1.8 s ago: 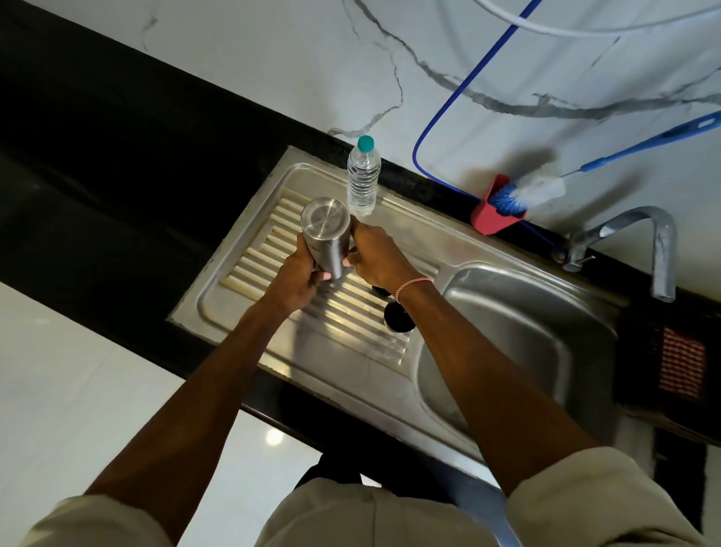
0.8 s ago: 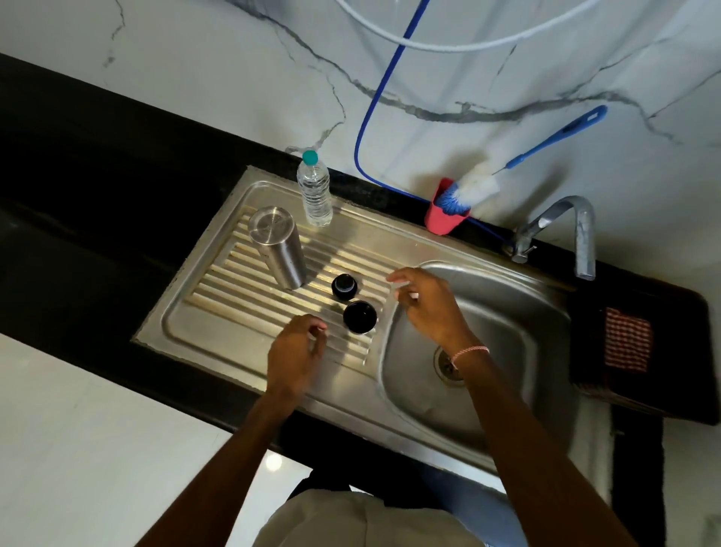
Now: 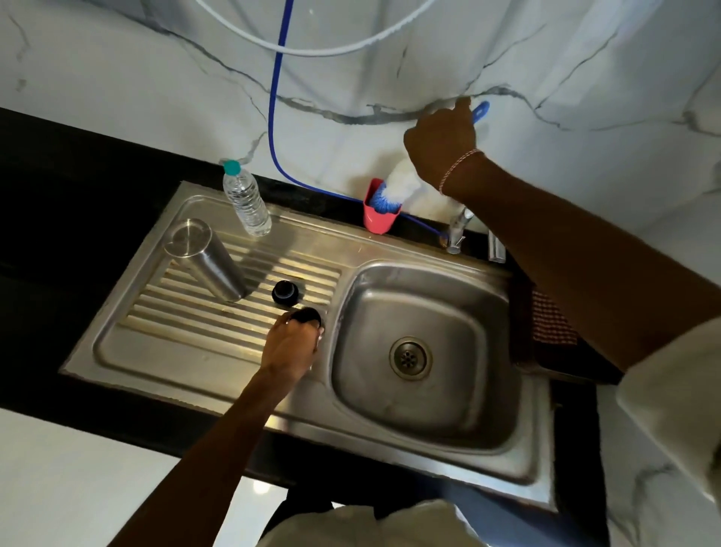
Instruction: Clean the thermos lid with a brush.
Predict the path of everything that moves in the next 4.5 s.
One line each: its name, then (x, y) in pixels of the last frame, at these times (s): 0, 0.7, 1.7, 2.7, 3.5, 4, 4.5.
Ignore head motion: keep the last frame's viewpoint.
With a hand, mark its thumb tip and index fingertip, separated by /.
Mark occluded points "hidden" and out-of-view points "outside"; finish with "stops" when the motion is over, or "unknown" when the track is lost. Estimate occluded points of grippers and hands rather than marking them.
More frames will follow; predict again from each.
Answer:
steel cup-shaped thermos lid: (306, 319) (342, 272) (354, 244) (365, 255) (418, 302) (394, 290) (393, 279)
blue and white bottle brush: (412, 171) (448, 155) (486, 179) (439, 295) (448, 322) (440, 335) (449, 344)
left hand: (315, 338)/(315, 329) (335, 267)/(334, 266) (348, 235)/(353, 242) (353, 245)/(363, 258) (414, 293)/(422, 298) (386, 280)/(398, 287) (373, 259)/(384, 279)
right hand: (435, 151)/(435, 154) (486, 142)/(489, 126) (548, 189)/(545, 199) (456, 322)/(441, 334) (470, 345)/(460, 357) (462, 350)/(453, 372) (477, 347)/(451, 366)

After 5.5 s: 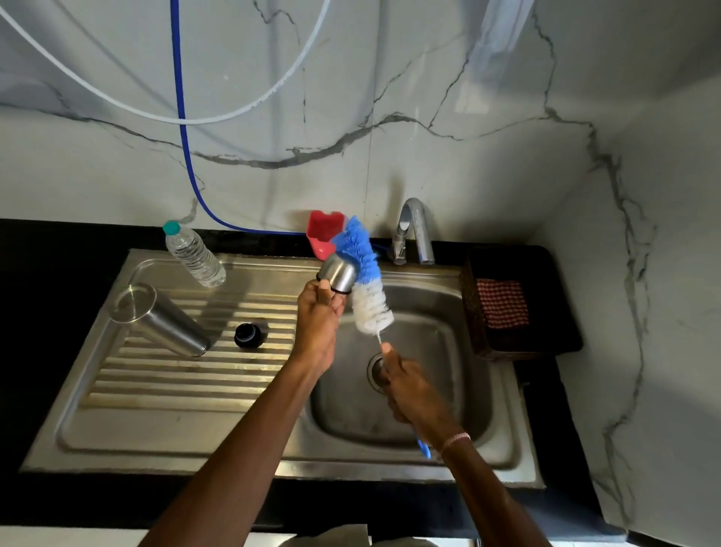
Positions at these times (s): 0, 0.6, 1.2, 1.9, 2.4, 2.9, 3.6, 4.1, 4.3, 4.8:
steel cup-shaped thermos lid: (339, 272) (343, 279) (346, 295) (322, 301) (338, 308) (325, 309) (304, 316) (289, 308) (277, 299) (288, 285)
blue and white bottle brush: (377, 332) (393, 322) (403, 329) (391, 352) (385, 330) (386, 341) (386, 356) (396, 340) (388, 340) (377, 309)
left hand: (326, 281)/(337, 288) (334, 286)/(343, 291) (334, 297)/(344, 302) (314, 290)/(327, 295) (319, 300)/(338, 296) (307, 300)/(325, 300) (291, 300)/(300, 304) (297, 303)/(287, 297) (269, 284)/(283, 276) (289, 267)/(300, 275)
right hand: (384, 343)/(395, 380) (405, 337)/(404, 369) (427, 343)/(413, 355) (399, 364)/(409, 388) (406, 352)/(397, 361) (399, 348)/(405, 383) (398, 368)/(409, 402) (412, 363)/(411, 376) (408, 360)/(408, 349) (408, 336)/(394, 325)

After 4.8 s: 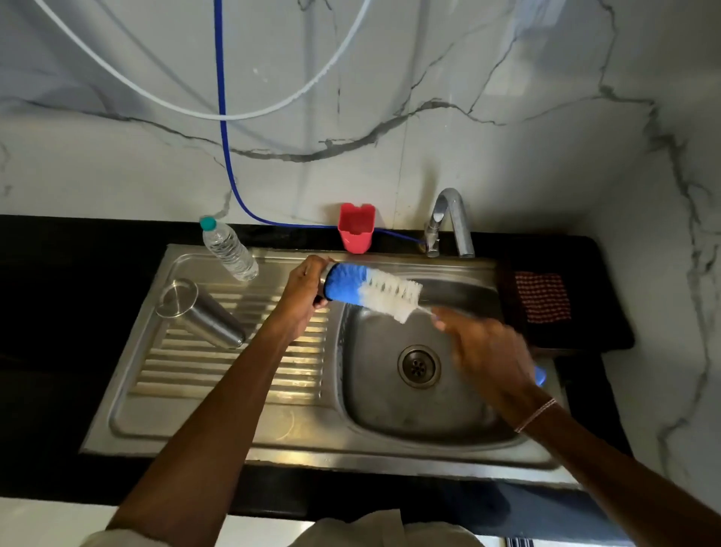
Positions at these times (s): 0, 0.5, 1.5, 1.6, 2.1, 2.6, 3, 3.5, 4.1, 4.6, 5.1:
steel cup-shaped thermos lid: (324, 281) (312, 257) (310, 256) (308, 256) (297, 260) (294, 264) (298, 258) (292, 266) (309, 273) stops
blue and white bottle brush: (417, 306) (388, 318) (397, 310) (398, 301) (382, 309) (384, 315) (377, 325) (386, 311) (399, 319) (387, 327) (391, 321)
left hand: (325, 263)/(336, 270) (312, 232)/(322, 240) (306, 235)/(320, 240) (305, 235)/(317, 240) (290, 241)/(307, 247) (289, 241)/(310, 244) (293, 237)/(312, 241) (285, 245)/(306, 246) (301, 250)/(318, 254) stops
right hand: (450, 334)/(435, 322) (417, 332)/(413, 347) (436, 329)/(438, 339) (453, 342)/(451, 333) (422, 325)/(428, 359) (425, 342)/(429, 361) (413, 347)/(434, 383) (434, 344)/(444, 344) (437, 349)/(451, 359) (422, 342)/(444, 372) (428, 343)/(436, 364)

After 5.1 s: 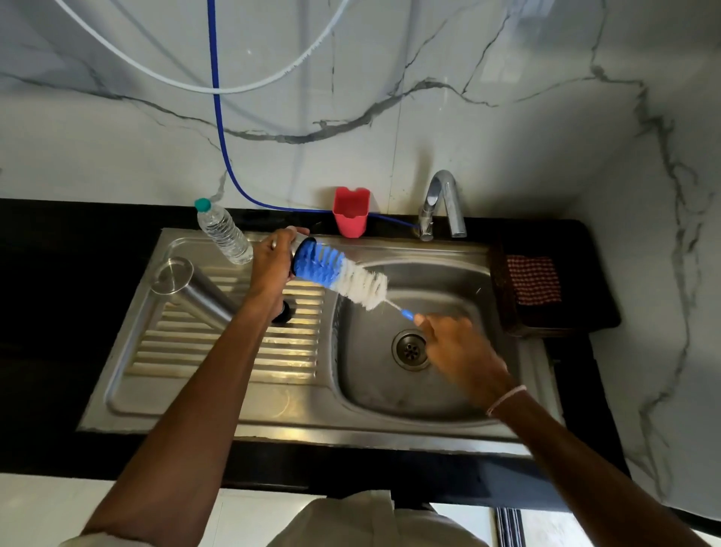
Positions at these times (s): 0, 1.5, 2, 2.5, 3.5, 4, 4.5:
steel cup-shaped thermos lid: (300, 254) (298, 250) (295, 250) (297, 262) (385, 262) (368, 290) (320, 294)
blue and white bottle brush: (383, 298) (379, 303) (387, 282) (388, 299) (477, 299) (452, 307) (426, 329)
left hand: (291, 231)/(308, 234) (290, 227)/(300, 239) (288, 226)/(294, 238) (287, 242)/(296, 248) (401, 269)/(395, 237) (384, 298)/(371, 269) (324, 312)/(325, 279)
right hand: (419, 319)/(427, 338) (410, 314)/(432, 347) (426, 297)/(443, 312) (423, 311)/(439, 336) (501, 317)/(511, 347) (478, 325)/(489, 362) (448, 346)/(459, 384)

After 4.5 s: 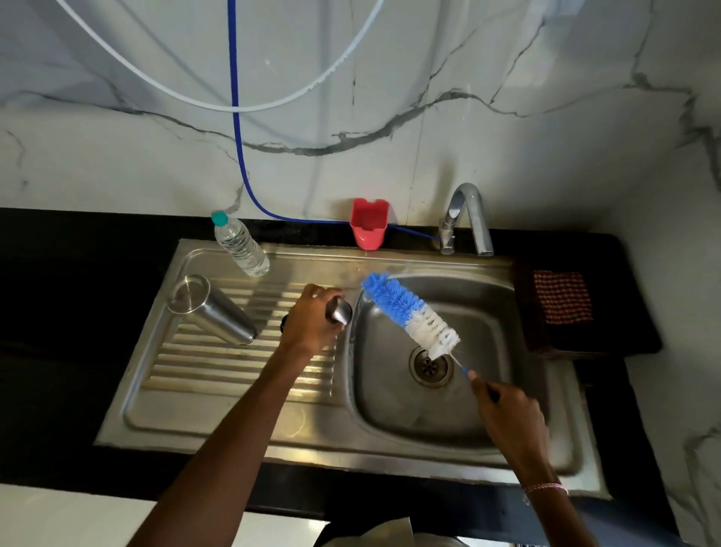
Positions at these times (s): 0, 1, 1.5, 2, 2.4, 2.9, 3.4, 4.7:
steel cup-shaped thermos lid: (338, 311) (317, 310) stops
black thermos stopper: (285, 324) (291, 328) (293, 329) (318, 256) (323, 252) (323, 253) (330, 257) hidden
blue and white bottle brush: (449, 353) (430, 342) (424, 338) (434, 211) (401, 187) (398, 188) (426, 165) (440, 339)
left hand: (341, 330)/(343, 296) (317, 332)/(302, 288) (307, 340)/(294, 320) (315, 261)/(320, 255) (320, 264)/(328, 259) (320, 263)/(326, 256) (324, 265)/(331, 257) (367, 279)/(372, 274)
right hand: (474, 372)/(486, 413) (452, 364)/(458, 392) (446, 363)/(452, 384) (465, 216)/(474, 222) (416, 172)/(428, 169) (422, 175)/(423, 181) (481, 156)/(478, 167) (455, 360)/(458, 389)

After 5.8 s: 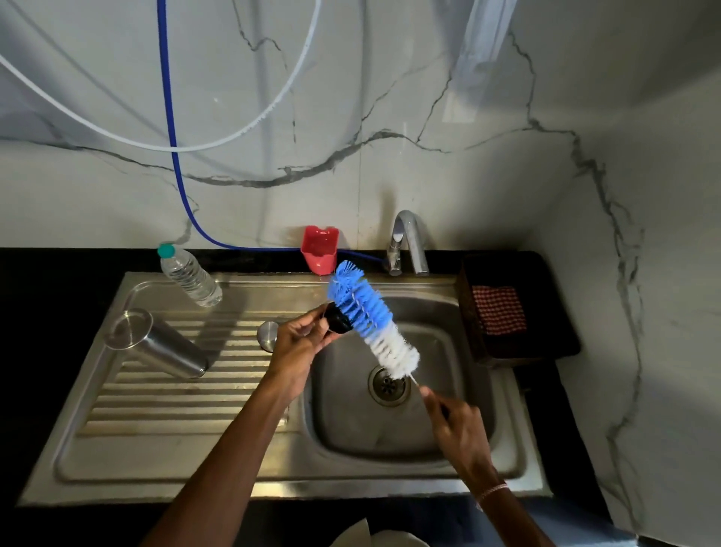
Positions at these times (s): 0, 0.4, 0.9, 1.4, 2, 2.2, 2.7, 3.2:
black thermos stopper: (337, 318) (330, 321) (349, 331) (348, 352) (313, 315) (335, 321) (335, 305) (319, 326)
blue and white bottle brush: (409, 373) (410, 380) (397, 355) (394, 353) (387, 358) (377, 330) (378, 338) (386, 364)
left hand: (330, 322)/(331, 306) (330, 314)/(334, 303) (336, 333)/(346, 312) (333, 343)/(344, 348) (311, 313)/(311, 314) (334, 322)/(333, 322) (325, 317)/(332, 314) (307, 309)/(318, 307)
right hand: (424, 391)/(435, 426) (423, 395)/(444, 429) (411, 369)/(433, 403) (412, 363)/(437, 393) (406, 377)/(412, 391) (392, 351)/(403, 377) (390, 361)/(403, 397) (400, 382)/(420, 417)

